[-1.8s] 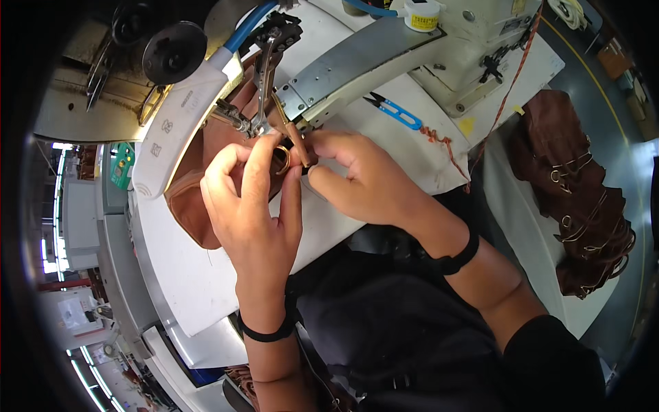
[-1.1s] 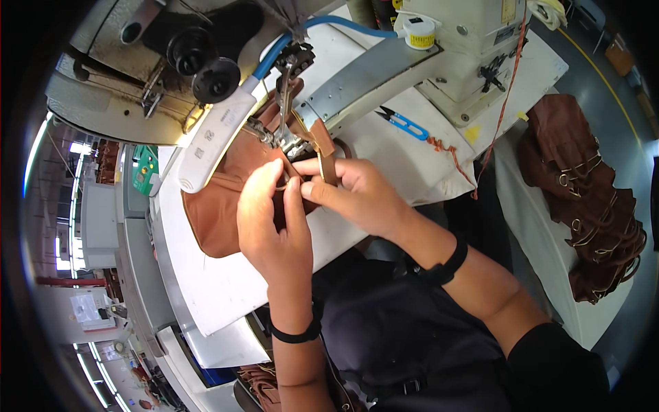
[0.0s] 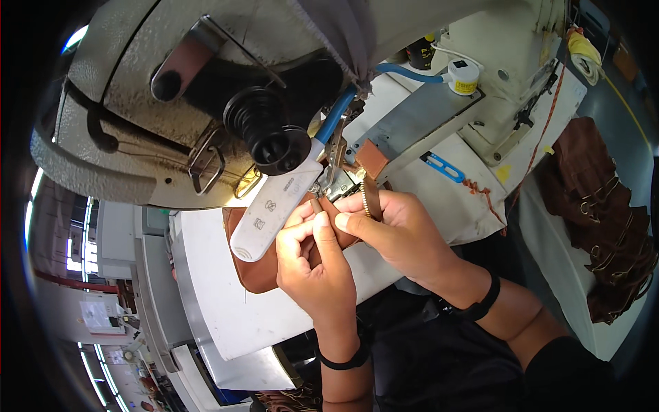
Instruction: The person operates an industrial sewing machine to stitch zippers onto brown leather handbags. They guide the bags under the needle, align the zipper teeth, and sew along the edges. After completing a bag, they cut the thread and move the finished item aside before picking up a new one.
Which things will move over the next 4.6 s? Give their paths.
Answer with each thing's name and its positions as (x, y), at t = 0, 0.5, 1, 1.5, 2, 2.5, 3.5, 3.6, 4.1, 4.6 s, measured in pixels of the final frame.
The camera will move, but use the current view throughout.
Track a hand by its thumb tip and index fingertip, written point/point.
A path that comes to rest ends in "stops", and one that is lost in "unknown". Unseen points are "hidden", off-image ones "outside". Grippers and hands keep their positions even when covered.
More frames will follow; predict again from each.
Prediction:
brown leather handbag: (288, 232) (286, 226) (294, 220) (294, 226) (294, 220) (294, 221) (292, 211) stops
left hand: (320, 218)/(320, 222) (310, 204)/(311, 214) (324, 218)/(312, 200) (360, 244)/(332, 221) (359, 235)/(319, 202) (321, 232)/(324, 209) (330, 226)/(335, 191) (331, 229)/(335, 197) stops
right hand: (344, 219)/(330, 222) (340, 212)/(335, 216) (355, 233)/(345, 218) (356, 235)/(341, 226) (345, 208)/(339, 218) (347, 206)/(334, 212) (367, 211)/(371, 211) (373, 203)/(376, 199) (345, 162)/(332, 179) (349, 186)/(348, 174)

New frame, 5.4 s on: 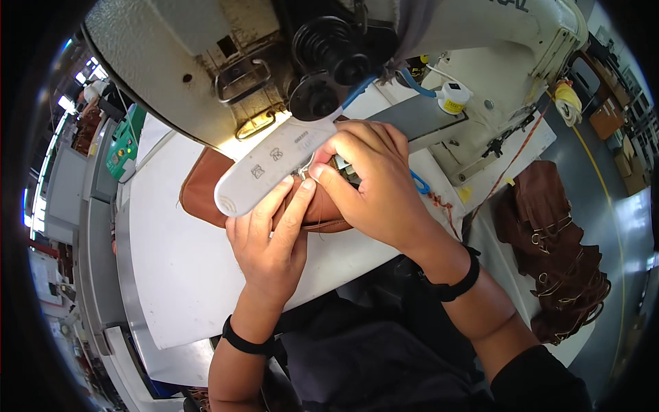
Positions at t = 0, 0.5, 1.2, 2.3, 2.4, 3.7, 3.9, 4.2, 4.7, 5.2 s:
brown leather handbag: (263, 191) (258, 194) (255, 192) (258, 196) (258, 197) (263, 185) (263, 185) (267, 180) (262, 181) (251, 179)
left hand: (292, 217)/(309, 185) (290, 220)/(311, 186) (289, 221)/(310, 182) (286, 222)/(309, 183) (286, 223)/(308, 184) (322, 234)/(301, 189) (307, 230)/(299, 190) (284, 212)/(297, 182) (290, 211)/(309, 180) (301, 220)/(314, 190)
right hand: (324, 171)/(328, 159) (328, 169)/(331, 162) (329, 169)/(332, 162) (326, 168)/(330, 162) (326, 168)/(330, 162) (326, 163)/(328, 157) (328, 164)/(330, 156) (326, 164)/(328, 157) (417, 173)/(407, 139) outside

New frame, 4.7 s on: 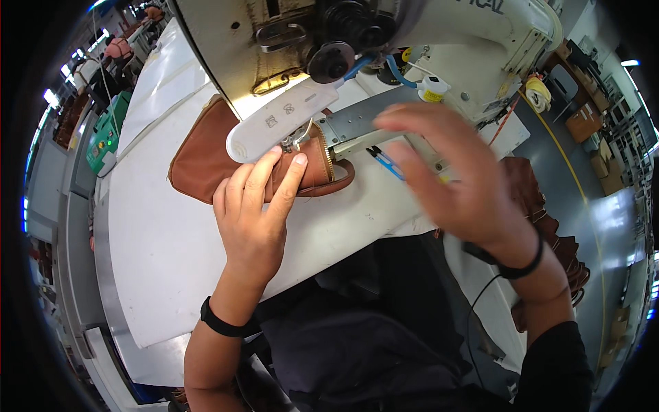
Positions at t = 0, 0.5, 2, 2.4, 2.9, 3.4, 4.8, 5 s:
brown leather handbag: (252, 160) (241, 159) (256, 163) (254, 163) (251, 165) (252, 164) (289, 151) (275, 151)
sewing machine handwheel: hidden (546, 7) (560, 37) stops
left hand: (277, 192)/(298, 159) (288, 200)/(302, 169) (276, 188)/(303, 158) (277, 189)/(302, 159) (278, 192)/(301, 161) (278, 189)/(303, 161) (264, 194)/(253, 143) (278, 199)/(292, 170)
right hand: (403, 147)/(394, 117) outside/(530, 3) (565, 42)/(545, 37) (562, 44)/(543, 39) (558, 44)/(542, 39) (564, 44)/(545, 38) (313, 133)/(333, 115) (292, 127)/(317, 124)

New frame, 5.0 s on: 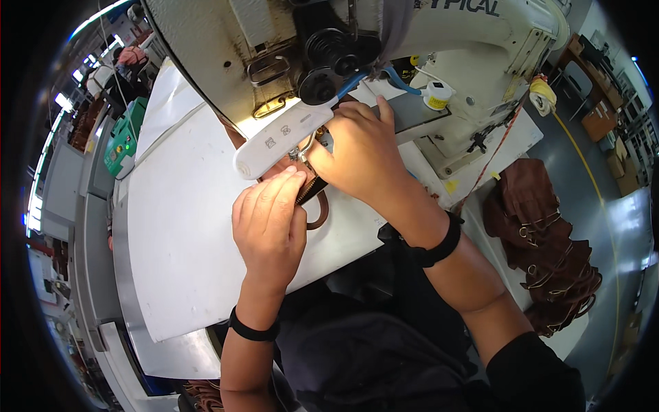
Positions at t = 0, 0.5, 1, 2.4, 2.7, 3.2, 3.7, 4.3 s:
brown leather handbag: (283, 160) (291, 161) (289, 151) (301, 149) (301, 151) (298, 149) stops
left hand: (286, 205)/(298, 178) (285, 208)/(298, 173) (274, 198)/(290, 173) (276, 201)/(297, 173) (274, 198)/(295, 171) (274, 191)/(289, 178) (272, 190)/(289, 173) (269, 187)/(286, 171)
right hand: (299, 137)/(324, 132) (295, 137)/(302, 129) (299, 137)/(304, 129) (310, 137)/(321, 120) (310, 132)/(321, 114) (309, 128)/(322, 115) (308, 127)/(323, 120) (305, 126)/(322, 122)

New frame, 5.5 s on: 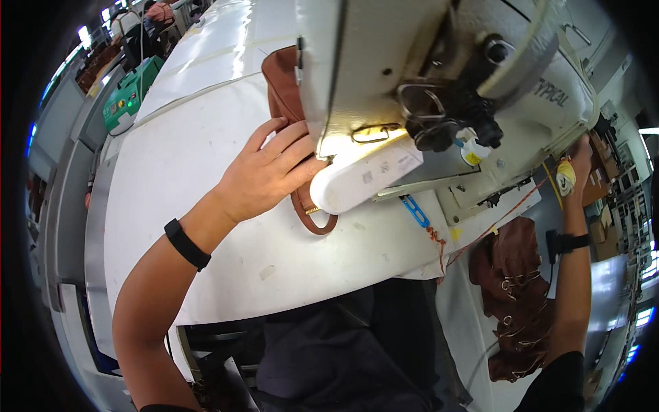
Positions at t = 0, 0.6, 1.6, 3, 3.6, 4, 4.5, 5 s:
brown leather handbag: (299, 129) (277, 124) (175, 209) (177, 242) (148, 228) (191, 219) (199, 229) (194, 234)
blue thread snips: (415, 210) (415, 210) (415, 210) (296, 254) (374, 223) (407, 208) stops
sewing machine handwheel: (590, 126) (588, 98) (589, 111) stops
left hand: (299, 172)/(317, 158) (277, 169)/(301, 149) (206, 257)/(211, 226) (223, 300)/(231, 275) (170, 266)/(160, 239) (145, 299)/(125, 276) (102, 299)/(103, 271) (110, 301)/(104, 270)
right hand: (584, 129)/(576, 125) (587, 91)/(582, 91) (587, 132)/(576, 124) (289, 257)/(300, 267) (359, 226)/(370, 222) (398, 207)/(408, 204) stops

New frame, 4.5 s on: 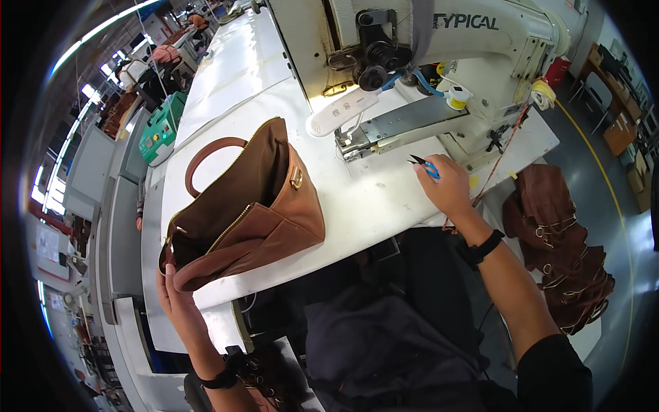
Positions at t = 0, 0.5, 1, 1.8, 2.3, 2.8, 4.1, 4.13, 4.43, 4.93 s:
brown leather handbag: (252, 206) (249, 210) (247, 219) (249, 230) (261, 245) (273, 264) (264, 234) (264, 237) (208, 229) (196, 81)
left hand: (166, 269)/(168, 249) (174, 270)/(169, 248) (186, 274)/(174, 247) (191, 296)/(183, 263) (203, 296)/(182, 265) (209, 281)/(218, 275) (220, 275)/(219, 256) (215, 276)/(218, 261) (147, 246)/(153, 244) (169, 101)/(151, 110)
right hand: (419, 168)/(427, 164) (419, 168)/(427, 163) (424, 167)/(430, 158) (435, 169)/(434, 148) (343, 276)/(321, 223) (323, 298)/(315, 271) (327, 196)/(319, 179) (325, 196)/(314, 176) (357, 230)/(346, 195) (360, 244)/(350, 230)

